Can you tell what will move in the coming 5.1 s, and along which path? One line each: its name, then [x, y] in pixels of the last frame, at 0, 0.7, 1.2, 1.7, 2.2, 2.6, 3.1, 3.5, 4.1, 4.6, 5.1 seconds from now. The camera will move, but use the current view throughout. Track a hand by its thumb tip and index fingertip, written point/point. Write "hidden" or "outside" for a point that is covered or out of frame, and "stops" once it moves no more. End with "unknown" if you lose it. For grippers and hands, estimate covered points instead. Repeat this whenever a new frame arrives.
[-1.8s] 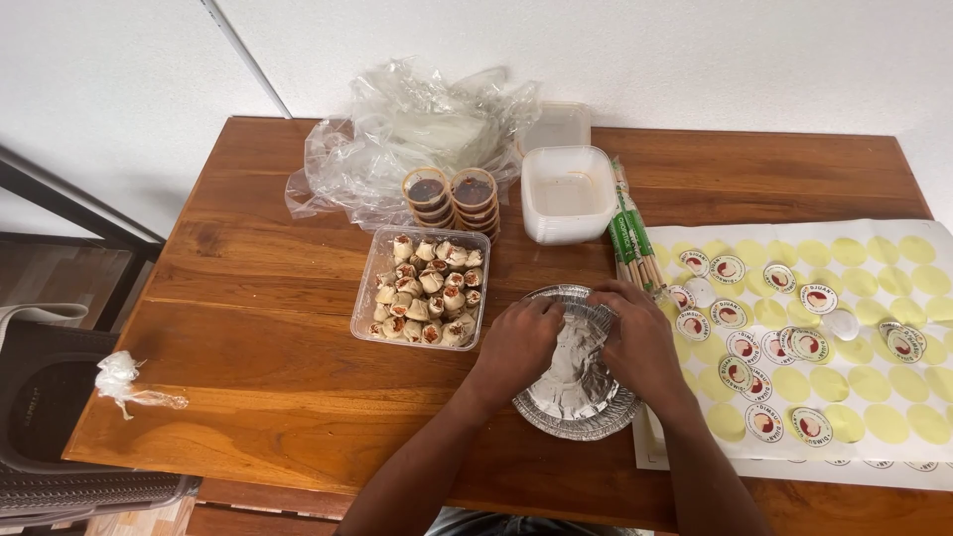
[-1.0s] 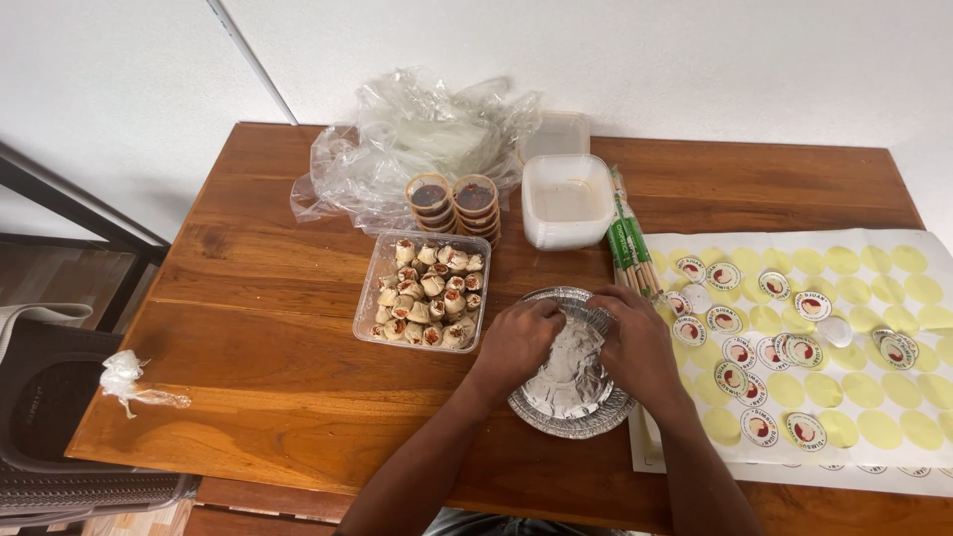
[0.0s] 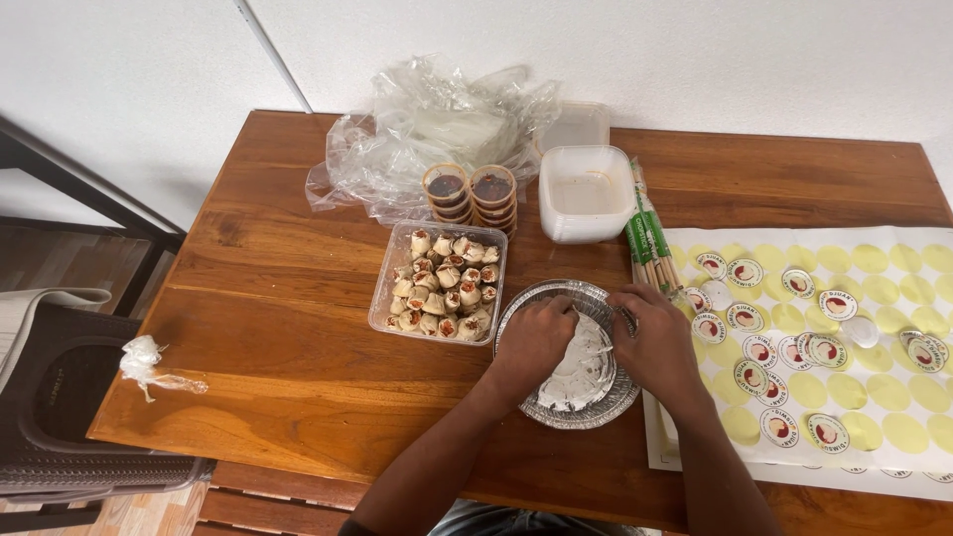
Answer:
round foil tray: [567, 354] [575, 339] stops
dumpling with orange topping: hidden hidden [532, 278] [587, 297] [579, 315] [582, 319] [579, 313] [580, 315] stops
left hand: [566, 320]/[568, 322] [486, 305]/[463, 293] [537, 292]/[533, 272] [600, 309]/[607, 279] [600, 333]/[601, 297] stops
right hand: [617, 313]/[606, 301] [624, 310]/[626, 299] [597, 312]/[599, 287] [601, 306]/[581, 291] [596, 305]/[568, 302] [599, 309]/[574, 305] [598, 305]/[576, 301] [602, 309]/[575, 307] stops

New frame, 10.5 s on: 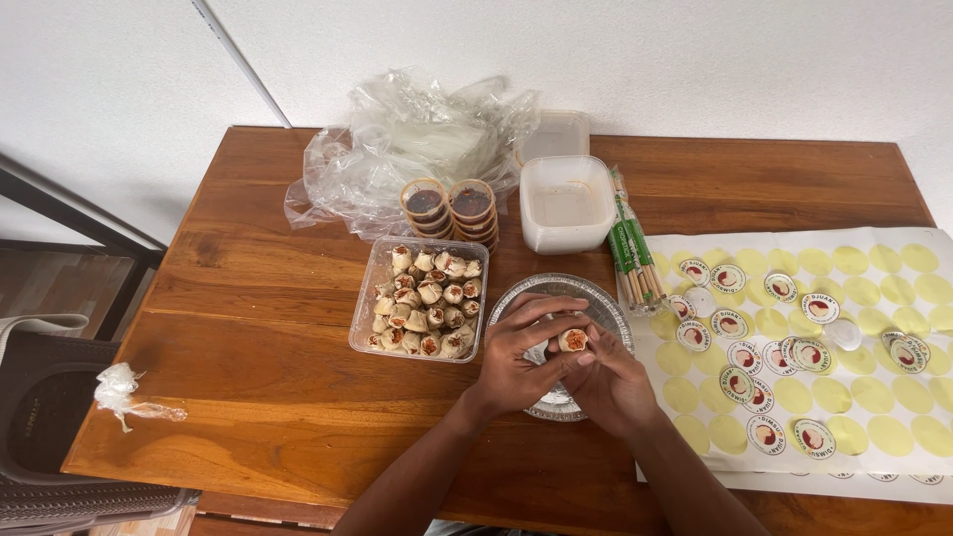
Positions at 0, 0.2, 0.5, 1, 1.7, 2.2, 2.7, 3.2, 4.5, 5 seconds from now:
dumpling with orange topping: [573, 341] [572, 339] [571, 333] [578, 323] [531, 368] [526, 370] stops
left hand: [596, 351]/[591, 318] [594, 350]/[589, 317] [592, 344]/[584, 314] [587, 334]/[571, 295] [535, 312]/[545, 283] [572, 359]/[573, 309] [575, 366]/[586, 322] stops
right hand: [593, 329]/[564, 325] [593, 331]/[564, 324] [598, 332]/[565, 325] [585, 328]/[583, 302] [536, 377]/[531, 363] [528, 384]/[536, 346] [527, 388]/[533, 338] [533, 382]/[534, 344] [530, 389]/[522, 331] [521, 395]/[525, 334]

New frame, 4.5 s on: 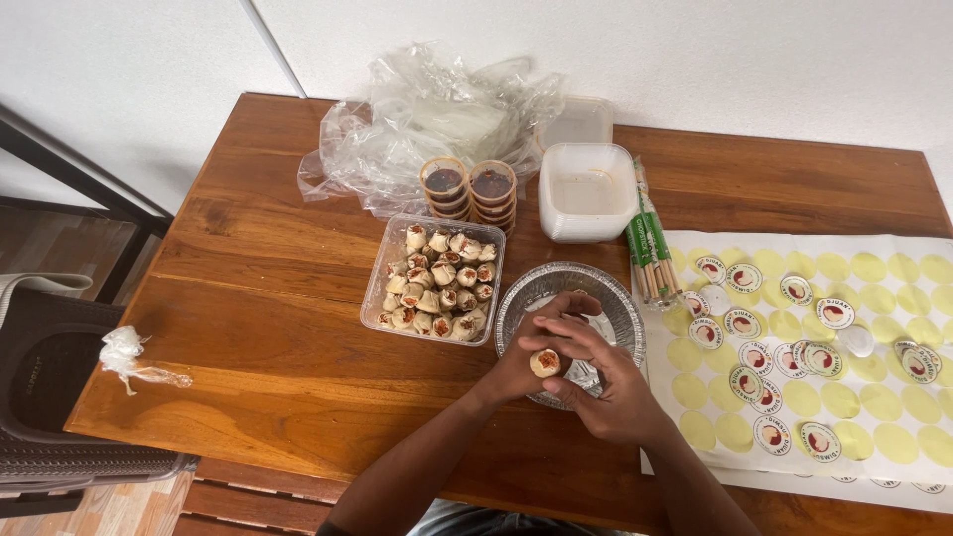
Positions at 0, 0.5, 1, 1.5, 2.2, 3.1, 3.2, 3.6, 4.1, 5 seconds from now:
left hand: [591, 350]/[599, 314] [589, 353]/[598, 318] [592, 355]/[598, 316] [588, 349]/[595, 309] [588, 366]/[597, 307] [597, 364]/[595, 303] [607, 359]/[602, 301] [602, 356]/[600, 301] [599, 360]/[604, 330] [596, 365]/[602, 317]

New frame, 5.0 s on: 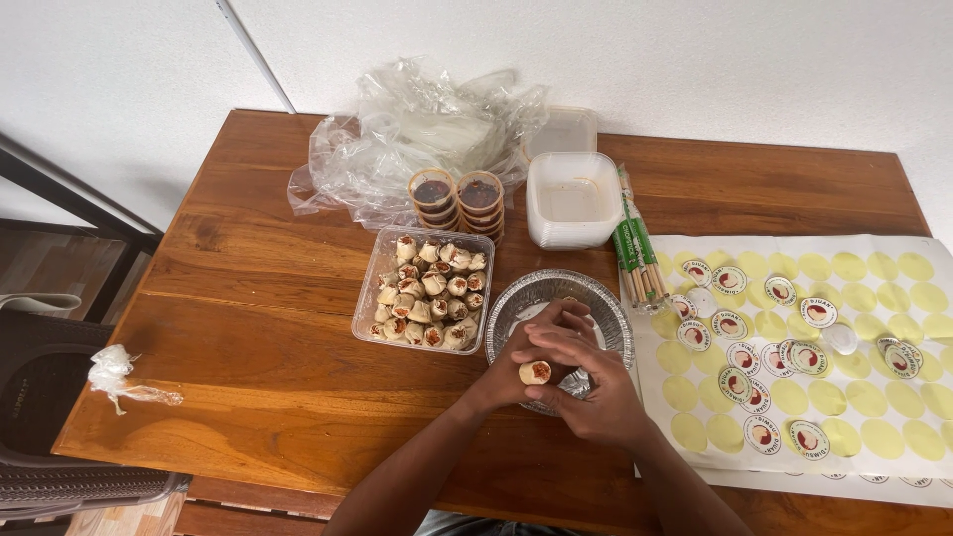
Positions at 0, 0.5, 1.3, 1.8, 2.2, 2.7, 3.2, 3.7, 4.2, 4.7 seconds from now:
left hand: [584, 368]/[589, 320] [577, 374]/[588, 316] [583, 374]/[589, 319] [581, 382]/[593, 325] [567, 383]/[594, 327] [570, 381]/[598, 326] [587, 377]/[595, 324] [585, 374]/[594, 322] [589, 378]/[597, 325] [591, 378]/[600, 325]
right hand: [525, 391]/[531, 333] [525, 390]/[533, 335] [525, 393]/[526, 347] [524, 397]/[527, 346] [522, 401]/[528, 349] [521, 401]/[534, 337] [524, 404]/[533, 333] [534, 395]/[529, 334] [529, 396]/[529, 355] [532, 401]/[531, 350]

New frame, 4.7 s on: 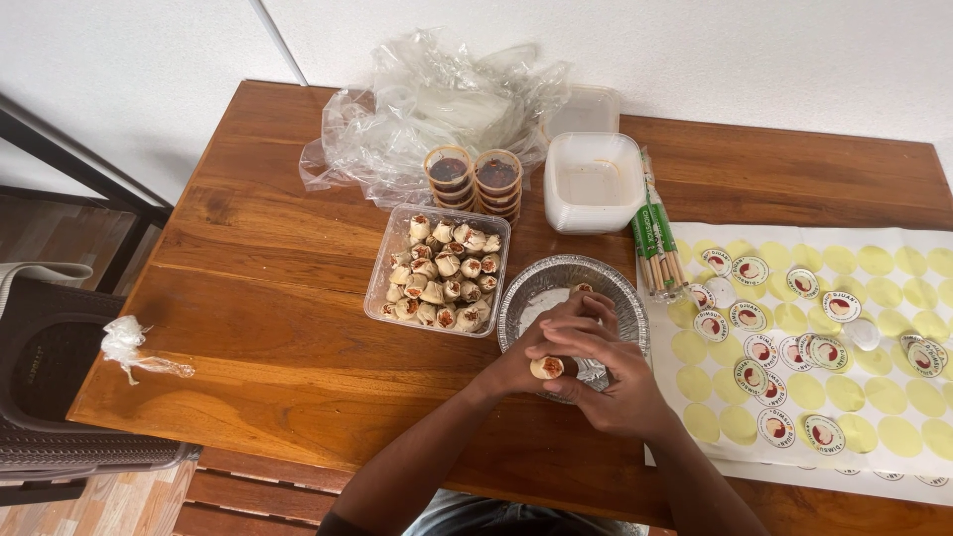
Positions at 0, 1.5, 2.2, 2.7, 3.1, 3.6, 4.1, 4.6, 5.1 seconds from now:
right hand: [542, 386]/[542, 334] [543, 391]/[558, 317] [540, 389]/[563, 315] stops

